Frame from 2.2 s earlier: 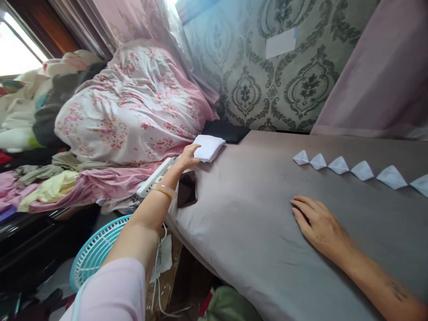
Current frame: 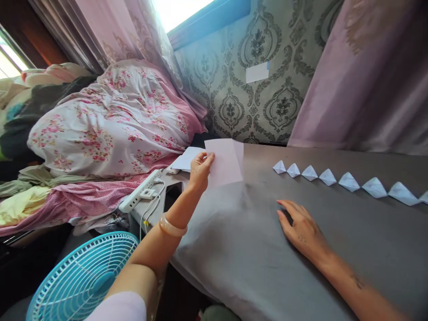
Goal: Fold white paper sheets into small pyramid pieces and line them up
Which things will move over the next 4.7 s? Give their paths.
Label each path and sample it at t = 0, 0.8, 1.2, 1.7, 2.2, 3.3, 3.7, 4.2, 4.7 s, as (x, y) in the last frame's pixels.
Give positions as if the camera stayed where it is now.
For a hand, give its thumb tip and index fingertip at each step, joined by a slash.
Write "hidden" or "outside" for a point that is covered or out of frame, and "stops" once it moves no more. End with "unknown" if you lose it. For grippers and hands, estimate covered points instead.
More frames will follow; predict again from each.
white paper sheet: (224, 162) (259, 163) (268, 197) (276, 203) (275, 208) (277, 204) (275, 205) (276, 203) (275, 198)
left hand: (216, 153)/(214, 154) (253, 189)/(263, 190) (270, 215)/(280, 218) (258, 228)/(259, 196) (253, 213)/(255, 213) (281, 210)/(284, 203) (264, 204)/(261, 192) (274, 213)/(273, 207) (266, 204)/(265, 207)
right hand: (280, 212)/(275, 203) (291, 207)/(306, 187) (285, 217)/(279, 202) (290, 220)/(288, 220) (291, 229)/(285, 225) (297, 213)/(294, 205) (299, 217)/(285, 207) (296, 214)/(287, 206) (282, 222)/(286, 213)

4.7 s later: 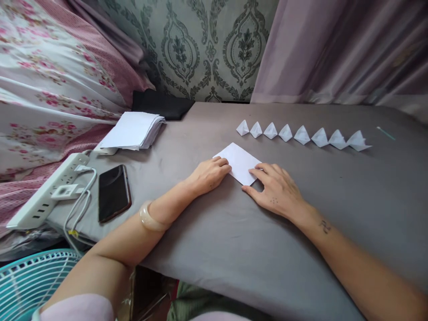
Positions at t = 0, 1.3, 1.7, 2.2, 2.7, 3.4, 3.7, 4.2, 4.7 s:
left hand: (229, 172)/(229, 174) (230, 173)/(227, 176) (229, 171)/(227, 175) (230, 171)/(225, 176) (227, 172)/(243, 166) (230, 173)/(243, 166) (228, 168)/(218, 153) (219, 162)/(216, 159) (229, 177)/(233, 177)
right hand: (245, 187)/(249, 176) (254, 170)/(254, 174) (254, 167)/(260, 174) (253, 168)/(261, 174) (253, 168)/(260, 174) (239, 182)/(240, 173) (235, 184)/(241, 173) (243, 174)/(242, 167) (249, 170)/(241, 166)

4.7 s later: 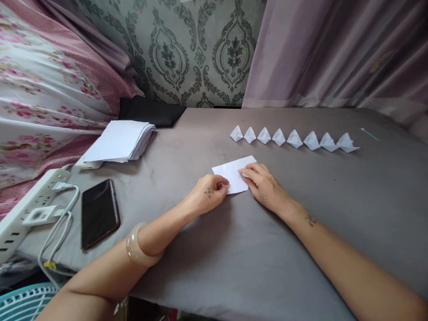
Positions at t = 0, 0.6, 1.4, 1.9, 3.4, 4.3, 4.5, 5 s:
white paper sheet: (235, 175) (239, 173) (243, 171) stops
left hand: (226, 187)/(230, 186) (228, 187)/(239, 186) (240, 178)/(235, 181) (243, 184)/(240, 182) (243, 181)/(230, 181) (241, 178)/(230, 177) (234, 172)/(229, 177) (234, 172)/(228, 175)
right hand: (246, 178)/(237, 173) (252, 185)/(241, 184) (260, 191)/(247, 192) (261, 191)/(247, 192) (261, 193)/(248, 196) (262, 192)/(244, 192) stops

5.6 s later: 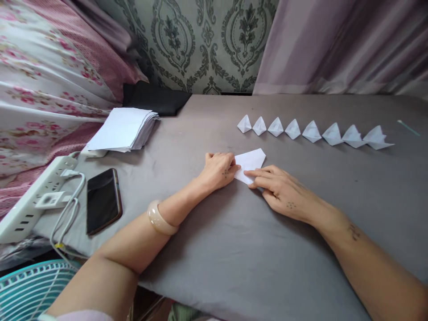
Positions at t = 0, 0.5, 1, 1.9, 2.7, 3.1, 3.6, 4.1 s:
left hand: (238, 167)/(232, 169) (231, 166)/(231, 164) (248, 207)/(243, 181) (229, 163)/(224, 150) (246, 183)/(248, 178) (251, 182)/(248, 180) (253, 188)/(249, 179) (253, 189)/(245, 183)
right hand: (266, 188)/(249, 191) (268, 191)/(248, 189) (253, 200)/(243, 190) (253, 201)/(244, 196) (274, 177)/(268, 177) (258, 178)/(269, 177) (266, 160)/(262, 161) (258, 161)/(254, 158)

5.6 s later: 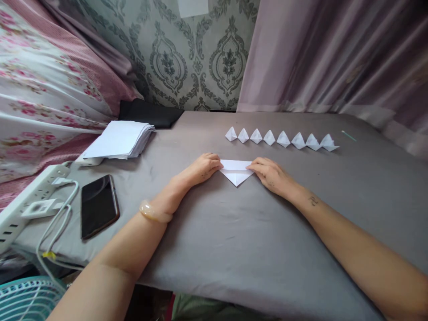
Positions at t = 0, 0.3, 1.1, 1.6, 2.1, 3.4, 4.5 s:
left hand: (222, 167)/(224, 170) (214, 167)/(224, 171) (225, 166)/(221, 166) (220, 166)/(219, 159) (222, 167)/(220, 165) (219, 165)/(216, 169) (221, 170)/(211, 175)
right hand: (256, 170)/(245, 171) (258, 171)/(246, 171) (239, 178)/(235, 167) (254, 170)/(255, 175) (256, 169)/(255, 156) (263, 168)/(257, 172) (255, 173)/(261, 179)

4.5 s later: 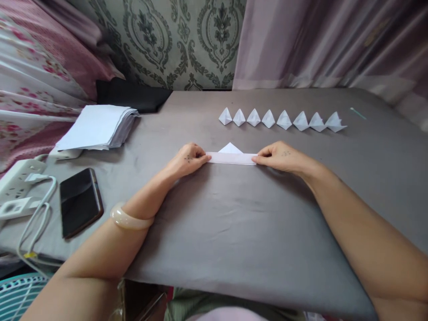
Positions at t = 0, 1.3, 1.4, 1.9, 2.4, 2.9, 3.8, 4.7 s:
white paper sheet: (231, 155) (230, 155) (230, 155) (233, 156) (230, 155) (232, 154) (238, 160) (263, 155)
left hand: (213, 158)/(202, 164) (210, 158)/(203, 162) (209, 158)/(207, 157) (217, 164)/(229, 161) (215, 176)/(217, 175) (205, 171)/(207, 173) (251, 165)/(246, 163) (255, 146)/(257, 145)
right hand: (252, 160)/(257, 166) (252, 161)/(259, 166) (252, 161)/(259, 167) (253, 160)/(251, 153) (239, 171)/(240, 166) (262, 164)/(259, 171) (267, 154)/(259, 147) (266, 145)/(276, 140)

